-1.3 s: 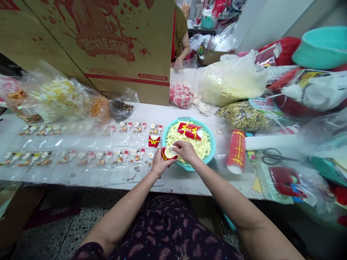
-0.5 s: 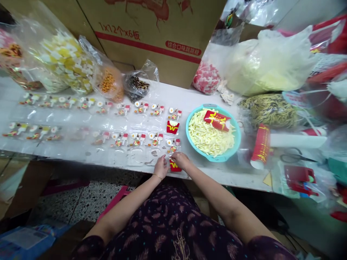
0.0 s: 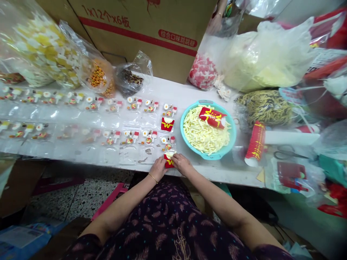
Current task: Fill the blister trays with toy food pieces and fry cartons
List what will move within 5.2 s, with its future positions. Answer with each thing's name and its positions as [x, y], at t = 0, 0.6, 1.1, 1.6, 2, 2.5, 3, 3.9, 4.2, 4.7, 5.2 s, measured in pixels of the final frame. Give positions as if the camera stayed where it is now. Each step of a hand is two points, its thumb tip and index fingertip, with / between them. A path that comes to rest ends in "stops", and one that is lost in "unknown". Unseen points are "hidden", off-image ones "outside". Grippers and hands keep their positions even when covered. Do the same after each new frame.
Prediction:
red fry carton: hidden hidden [221, 120] [221, 139] [194, 145] [191, 137] [201, 135] [204, 135] [200, 134] [195, 133] [204, 136]
left hand: [167, 170]/[168, 164] [167, 164]/[168, 159] [180, 150]/[182, 147] [215, 153]/[219, 133] [196, 153]/[194, 136] [192, 146]/[191, 128] [199, 144]/[202, 126] [205, 143]/[206, 127] [201, 141]/[201, 126] [197, 141]/[196, 125] [203, 143]/[204, 127]
right hand: [173, 163]/[171, 159] [174, 161]/[171, 156] [225, 124]/[224, 123] [227, 144]/[224, 148] [213, 144]/[213, 134] [206, 143]/[206, 132] [220, 134]/[216, 132] [208, 134]/[203, 133] [220, 134]/[216, 130] [221, 135]/[218, 134] [219, 133]/[215, 130]

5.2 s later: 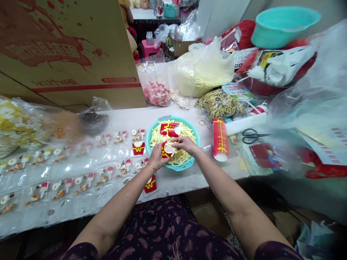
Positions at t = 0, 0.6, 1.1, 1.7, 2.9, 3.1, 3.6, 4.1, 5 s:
red fry carton: [168, 150] [169, 150] [166, 151] [167, 154] [80, 210] [71, 212] [82, 205] [86, 200] [128, 187]
left hand: [169, 157]/[165, 142] [171, 156]/[167, 144] [167, 157]/[160, 144] [168, 159]/[162, 145] [134, 187]/[122, 177] [119, 201]/[111, 193] [125, 197]/[126, 194] [124, 195]/[126, 186] [174, 141]/[173, 134]
right hand: [173, 145]/[173, 143] [170, 150]/[168, 152] [185, 149]/[181, 145] [184, 145]/[184, 145] [126, 186]/[126, 189] [122, 185]/[122, 187] [125, 186]/[125, 185] [129, 188]/[124, 187] [181, 134]/[179, 137]

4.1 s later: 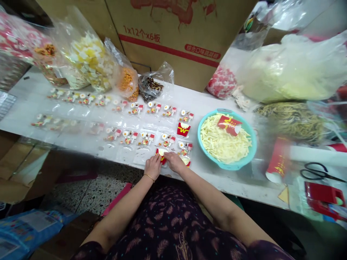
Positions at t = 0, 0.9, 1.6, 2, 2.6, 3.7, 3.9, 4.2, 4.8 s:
red fry carton: [161, 155] [242, 166] stops
red fry carton: hidden [242, 132] [249, 136] [233, 152] [212, 149] [218, 144] [217, 144] [220, 145] [224, 145]
left hand: [161, 164]/[163, 157] [229, 139]/[229, 131] [228, 135]/[234, 118] [229, 159]/[241, 140] [212, 158]/[213, 140] [219, 154]/[220, 136] [219, 154]/[219, 136] [221, 153]/[223, 136] [225, 153]/[226, 137]
right hand: [167, 160]/[162, 157] [240, 134]/[235, 136] [251, 141]/[247, 143] [236, 153]/[234, 157] [224, 162]/[224, 149] [238, 148]/[235, 142] [240, 149]/[236, 145] [247, 147]/[243, 141] [233, 148]/[230, 142]

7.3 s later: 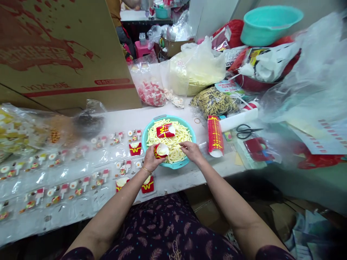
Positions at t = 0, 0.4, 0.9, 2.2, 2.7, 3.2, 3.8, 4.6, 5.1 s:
red fry carton: [160, 151] [157, 152] [166, 150] [167, 160] [158, 165] [119, 156] [113, 152] [117, 152] [117, 152]
red fry carton: hidden hidden hidden hidden hidden hidden hidden [170, 131] [176, 135]
stack of red fry cartons: [165, 131] [165, 131] [165, 131] [165, 131] [165, 131] [165, 131] [165, 131] [164, 130] [171, 136]
left hand: [166, 158]/[159, 145] [163, 159]/[155, 146] [169, 158]/[163, 144] [168, 156]/[164, 151] [161, 163]/[157, 155] [114, 169]/[111, 162] [123, 165]/[118, 159] [167, 143]/[167, 135] [172, 144]/[170, 129]
right hand: [179, 149]/[176, 146] [180, 148]/[179, 150] [172, 149]/[173, 148] [169, 155]/[166, 157] [159, 160]/[156, 161] [117, 151]/[118, 153] [116, 149]/[114, 148] [172, 133]/[170, 136] [180, 139]/[178, 142]

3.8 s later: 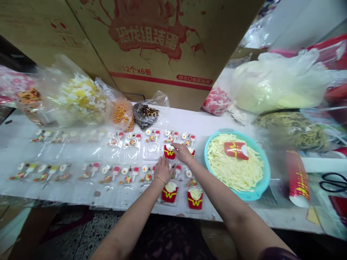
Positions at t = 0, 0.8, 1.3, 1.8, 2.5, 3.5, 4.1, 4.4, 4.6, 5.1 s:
red fry carton: hidden [243, 152] [258, 162] [259, 181] [209, 173] [229, 172] [232, 169] [233, 170] [235, 171] [228, 168]
stack of red fry cartons: [236, 149] [233, 147] [242, 157] [237, 149] stops
left hand: [174, 168]/[168, 158] [238, 165]/[238, 155] [245, 169]/[247, 150] [254, 190]/[260, 165] [214, 182]/[208, 161] [232, 184]/[229, 161] [234, 178]/[233, 159] [233, 178]/[234, 161] [236, 178]/[236, 162] [232, 178]/[226, 160]
right hand: [175, 150]/[170, 147] [245, 155]/[240, 157] [263, 168]/[258, 171] [265, 186]/[263, 191] [238, 173]/[235, 163] [261, 176]/[254, 167] [245, 172]/[241, 167] [240, 173]/[236, 168] [240, 172]/[236, 172] [247, 176]/[243, 164]

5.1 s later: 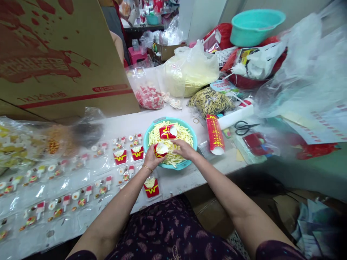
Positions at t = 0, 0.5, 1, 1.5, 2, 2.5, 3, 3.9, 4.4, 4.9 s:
red fry carton: [160, 150] [159, 152] [163, 152] [164, 152] [159, 150] [163, 154] [152, 166] [92, 209] [96, 210] [98, 207]
left hand: [166, 157]/[158, 145] [164, 158]/[157, 145] [168, 157]/[162, 145] [169, 157]/[162, 146] [165, 155]/[157, 146] [166, 157]/[161, 148] [156, 163]/[153, 157] [108, 222]/[109, 222] [104, 213]/[106, 209] [135, 172]/[136, 166]
right hand: [176, 150]/[172, 142] [177, 144]/[175, 143] [166, 150]/[161, 150] [166, 149]/[162, 150] [175, 154]/[173, 153] [172, 148]/[170, 147] [152, 162]/[153, 165] [102, 204]/[105, 205] [116, 190]/[114, 190] [173, 134]/[174, 134]

